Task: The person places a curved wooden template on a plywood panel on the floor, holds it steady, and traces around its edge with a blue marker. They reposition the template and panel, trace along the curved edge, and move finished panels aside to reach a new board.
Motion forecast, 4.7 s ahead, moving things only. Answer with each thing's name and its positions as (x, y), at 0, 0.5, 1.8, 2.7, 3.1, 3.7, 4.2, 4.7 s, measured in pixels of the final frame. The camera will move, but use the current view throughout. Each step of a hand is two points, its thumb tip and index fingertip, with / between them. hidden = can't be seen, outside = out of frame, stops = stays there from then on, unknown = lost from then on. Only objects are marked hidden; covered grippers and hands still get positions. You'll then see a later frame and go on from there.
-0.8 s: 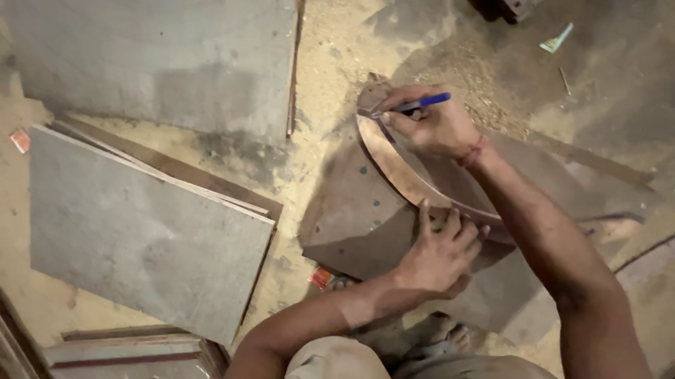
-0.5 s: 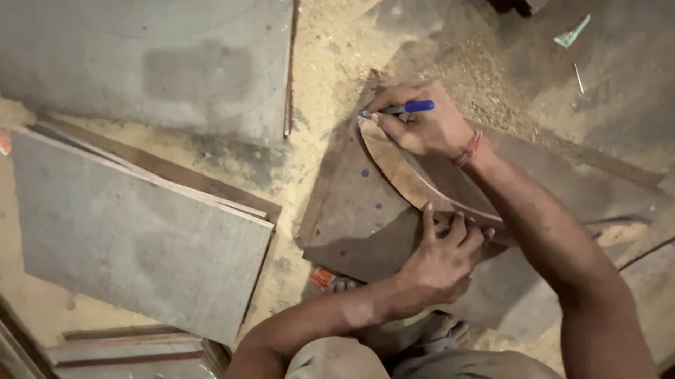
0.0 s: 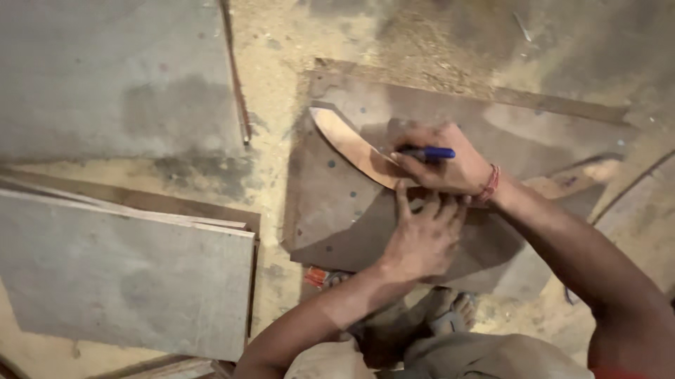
blue marker pen: (422, 154) (533, 179) (593, 249) (449, 286) (328, 174) (346, 190) (523, 252) (622, 226)
curved tan wooden template: (432, 188) (440, 192) (455, 196) (464, 175) (468, 178) (465, 180) (445, 187) (454, 194)
left hand: (455, 241)/(462, 197) (449, 249)/(463, 198) (432, 244)/(467, 200) (479, 182)/(466, 158) (479, 183)/(474, 160) (479, 182)/(471, 161) (465, 198)/(437, 169) (431, 174)/(446, 192)
right hand: (400, 160)/(394, 146) (510, 191)/(504, 184) (599, 215)/(600, 195) (426, 249)/(427, 239) (316, 161)/(313, 139) (344, 188)/(345, 172) (504, 231)/(507, 224) (620, 204)/(619, 197)

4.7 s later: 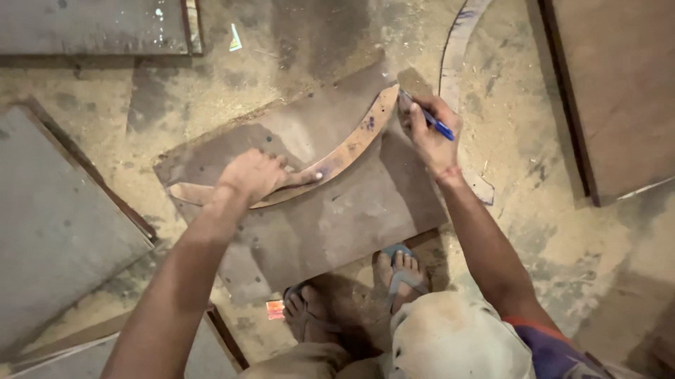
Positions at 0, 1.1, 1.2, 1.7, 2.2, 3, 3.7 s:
blue marker pen: (430, 119) (400, 176) (420, 146) (413, 106) (415, 112) (423, 142) (424, 138)
curved tan wooden template: (308, 176) (306, 177) (304, 177) (311, 173) (317, 182) (323, 210) (330, 195)
left hand: (279, 173)/(307, 178) (278, 174)/(299, 167) (269, 185)/(296, 154) (233, 195)/(170, 182) (238, 208)/(175, 191) (252, 233)/(187, 221) (254, 221)/(191, 209)
right hand: (413, 105)/(412, 102) (380, 154)/(380, 149) (402, 128)/(403, 119) (389, 105)/(407, 78) (393, 115)/(409, 89) (402, 139)/(417, 113) (403, 132)/(416, 107)

